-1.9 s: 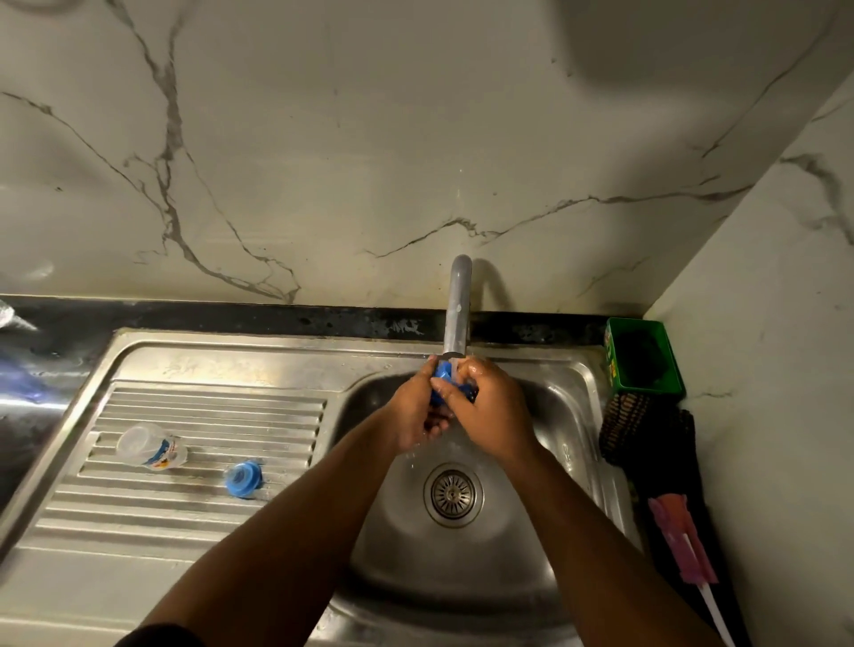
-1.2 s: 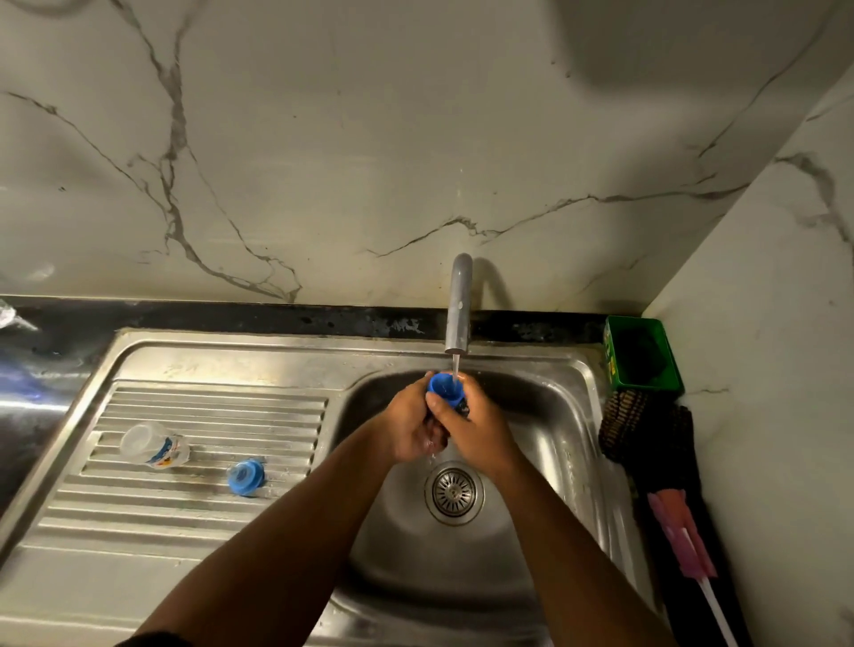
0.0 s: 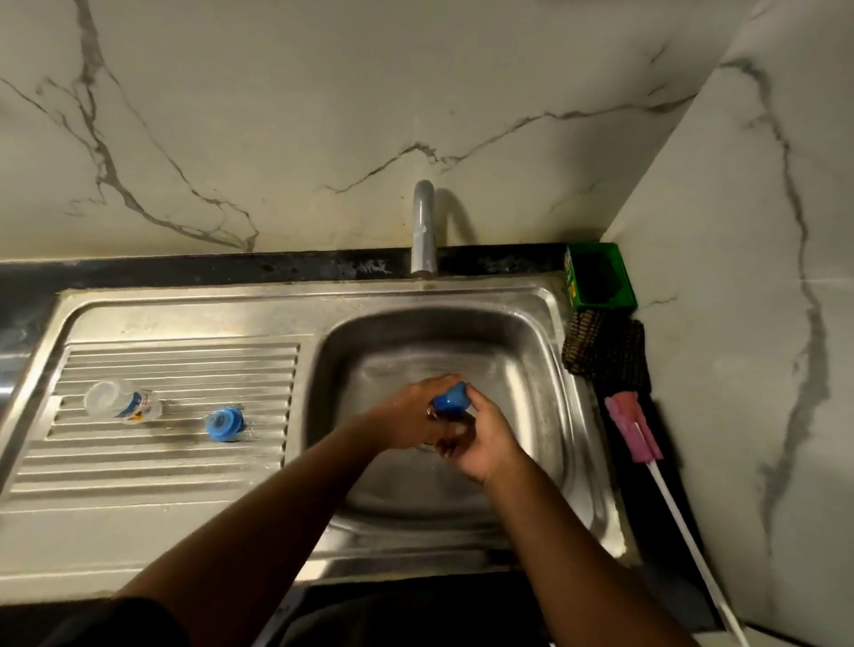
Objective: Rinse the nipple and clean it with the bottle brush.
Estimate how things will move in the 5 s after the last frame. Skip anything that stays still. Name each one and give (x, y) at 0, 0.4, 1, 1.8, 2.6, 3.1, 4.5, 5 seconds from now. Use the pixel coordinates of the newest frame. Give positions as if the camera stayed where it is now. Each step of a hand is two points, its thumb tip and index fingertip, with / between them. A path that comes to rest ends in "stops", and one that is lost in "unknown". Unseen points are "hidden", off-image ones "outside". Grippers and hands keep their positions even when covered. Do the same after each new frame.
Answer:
blue dome bottle cap: (451, 400) (457, 429) (427, 420) (410, 428) (414, 424) (403, 407) (400, 411) (396, 404)
pink sponge bottle brush with white handle: (650, 460) (685, 516) (468, 454) (466, 453) (450, 441) (450, 417) (439, 420) (427, 424)
left hand: (465, 427)/(466, 393) (467, 432)/(464, 410) (422, 395)/(428, 403) (401, 400)/(407, 423) (403, 391)/(406, 414) (397, 387)/(404, 401) (396, 412)/(409, 386) (396, 389)/(405, 388)
right hand: (458, 384)/(434, 397) (601, 429)/(643, 405) (449, 469)/(448, 431) (456, 470)/(446, 432) (451, 438)/(458, 436) (450, 428)/(457, 420) (444, 429)/(441, 418) (442, 426)/(442, 422)

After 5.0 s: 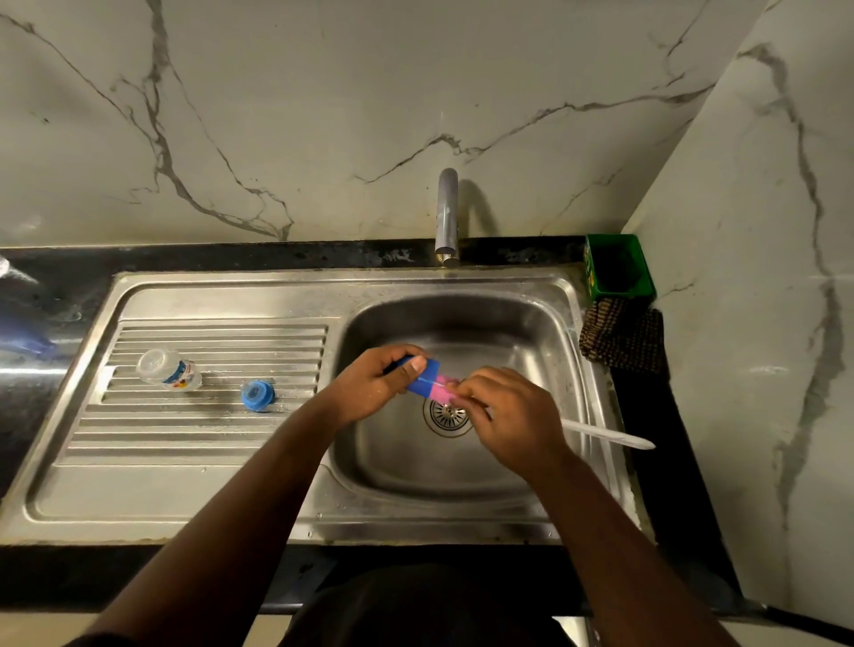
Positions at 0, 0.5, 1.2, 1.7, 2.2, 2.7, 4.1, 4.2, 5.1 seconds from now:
blue dome bottle cap: (419, 376) (432, 378) (445, 365) (455, 367) (459, 373) (449, 363) (446, 388) (451, 395) (465, 369)
pink sponge bottle brush with white handle: (448, 394) (472, 384) (490, 378) (485, 385) (487, 383) (488, 379) (496, 406) (500, 403) (499, 362)
left hand: (419, 362)/(428, 363) (434, 376)/(444, 358) (452, 362)/(460, 345) (454, 366)/(463, 349) (453, 363)/(463, 349) (447, 361)/(457, 346) (449, 388)/(460, 370) (448, 391)/(461, 370) (459, 381)/(465, 377)
right hand: (462, 398)/(462, 394) (482, 390)/(483, 391) (494, 382)/(496, 377) (493, 386)/(491, 381) (496, 378)/(495, 377) (496, 380)/(496, 374) (505, 414)/(506, 412) (512, 406)/(513, 401) (509, 373)/(506, 354)

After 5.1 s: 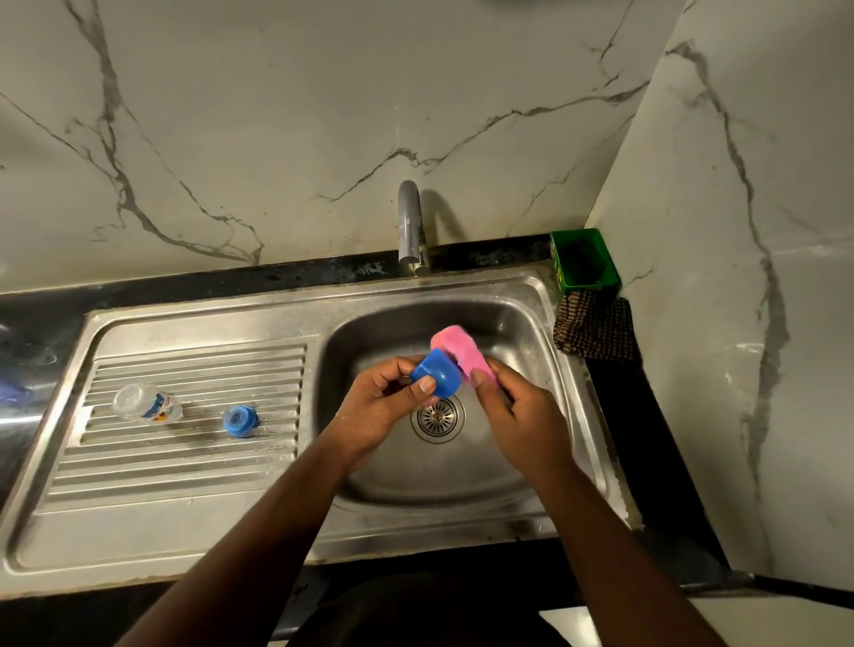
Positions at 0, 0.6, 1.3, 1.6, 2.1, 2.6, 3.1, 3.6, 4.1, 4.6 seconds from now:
blue dome bottle cap: (438, 374) (444, 389) (441, 387) (446, 389) (441, 373) (447, 376) (439, 378) (425, 363) (428, 388) (444, 376)
pink sponge bottle brush with white handle: (471, 363) (456, 362) (464, 367) (456, 361) (465, 362) (469, 351) (461, 357) (472, 361) (459, 382) (515, 365)
left hand: (433, 385)/(438, 381) (437, 402)/(441, 386) (440, 393)/(446, 382) (437, 400)/(438, 386) (439, 375)/(445, 368) (432, 383)/(436, 374) (433, 377)/(432, 380) (410, 364)/(433, 366) (423, 378)/(439, 377) (425, 370)/(441, 376)
right hand: (481, 373)/(477, 355) (482, 376)/(474, 348) (479, 381)/(474, 368) (478, 382)/(473, 343) (456, 392)/(480, 340) (478, 371)/(481, 337) (470, 376)/(469, 343) (473, 381)/(477, 348) (468, 403)/(470, 361) (519, 386)/(529, 347)

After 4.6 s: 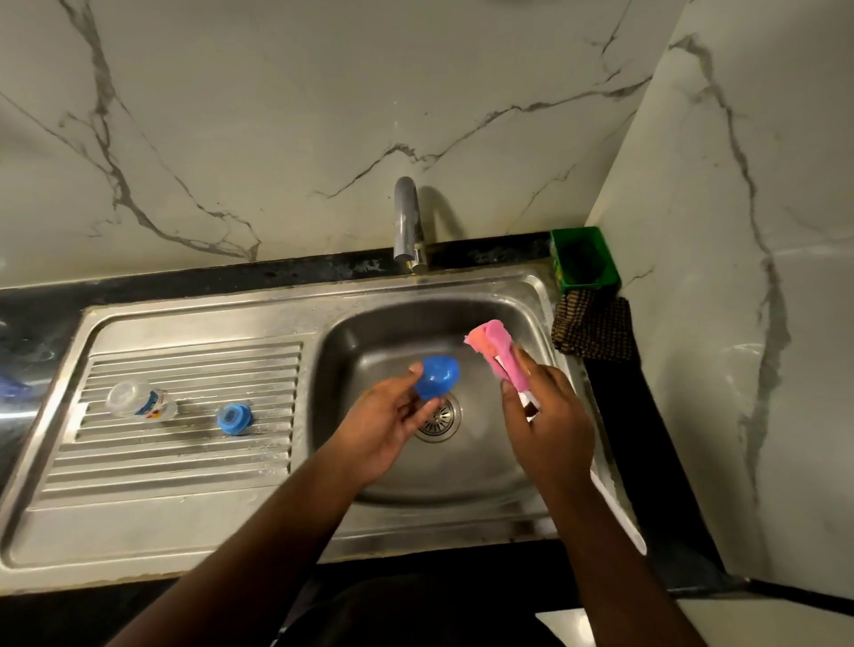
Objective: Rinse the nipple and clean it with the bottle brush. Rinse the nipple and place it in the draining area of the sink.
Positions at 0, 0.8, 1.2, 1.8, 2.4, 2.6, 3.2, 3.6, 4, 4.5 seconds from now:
blue dome bottle cap: (436, 376) (443, 372) (432, 317) (409, 307) (417, 305) (410, 307) (401, 296) (394, 301) stops
pink sponge bottle brush with white handle: (508, 365) (617, 407) stops
left hand: (417, 370)/(434, 376) (460, 380)/(432, 362) (409, 272)/(409, 276) (401, 255)/(406, 258) (404, 287)/(421, 305) (398, 281)/(411, 299) (380, 276)/(401, 292) (380, 278)/(405, 306) (388, 275)/(410, 296) (377, 276)/(403, 304)
right hand: (512, 387)/(523, 348) (440, 400)/(459, 353) (417, 329)/(433, 306) (398, 318)/(413, 291) (408, 317)/(411, 311) (401, 317)/(404, 314) (393, 305)/(395, 291) (393, 309)/(395, 310) (395, 294)/(401, 303) (394, 317)/(392, 308)

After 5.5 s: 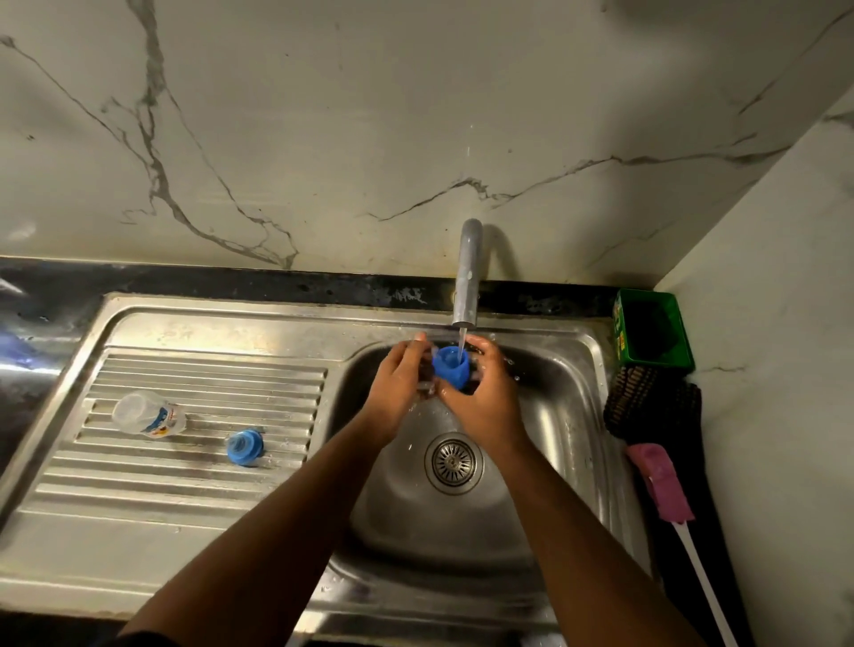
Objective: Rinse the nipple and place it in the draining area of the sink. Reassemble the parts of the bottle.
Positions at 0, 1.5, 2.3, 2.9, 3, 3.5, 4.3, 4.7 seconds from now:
blue dome bottle cap: (452, 367) (467, 365) (449, 358) (457, 353) (465, 355) (475, 441) (418, 500) (314, 508)
left hand: (426, 338)/(437, 349) (457, 359)/(452, 371) (421, 346)/(432, 339) (449, 293)/(469, 318) (451, 295)/(472, 322) (426, 399)/(419, 380) (357, 558)/(319, 491) (268, 527)/(250, 487)
right hand: (438, 383)/(465, 342) (479, 345)/(456, 352) (441, 362)/(454, 339) (445, 372)/(467, 338) (449, 372)/(470, 337) (457, 437)/(472, 433) (407, 513)/(424, 476) (310, 529)/(312, 473)

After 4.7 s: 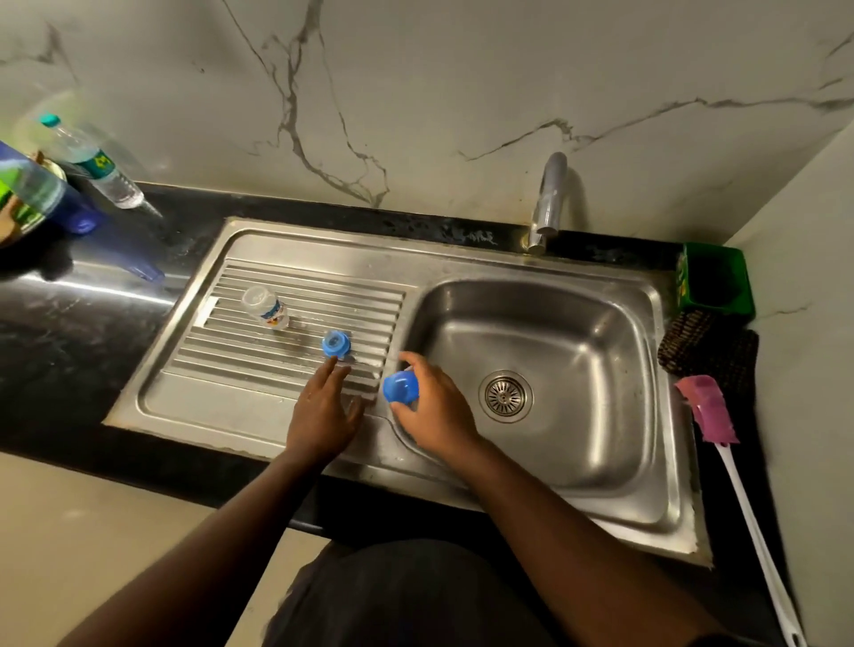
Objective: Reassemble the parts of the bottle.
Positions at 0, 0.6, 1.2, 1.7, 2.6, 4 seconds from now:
blue dome bottle cap: (400, 388) (336, 381) (332, 382) stops
clear printed baby bottle: (266, 307) (266, 307) (266, 307) (266, 298) (259, 326) (261, 322)
blue screw ring with clear nipple: (336, 344) (336, 344) (336, 344) (314, 315) (297, 338) (294, 321)
left hand: (358, 404)/(344, 372) (284, 395)/(293, 375) (271, 330)/(232, 290) (265, 296)/(257, 280) (251, 319)/(266, 318) (257, 304)/(273, 310)
right hand: (396, 403)/(400, 361) (329, 395)/(347, 360) (303, 349)/(320, 305) (299, 302)/(307, 295) (278, 302)/(291, 340) (270, 331)/(282, 312)

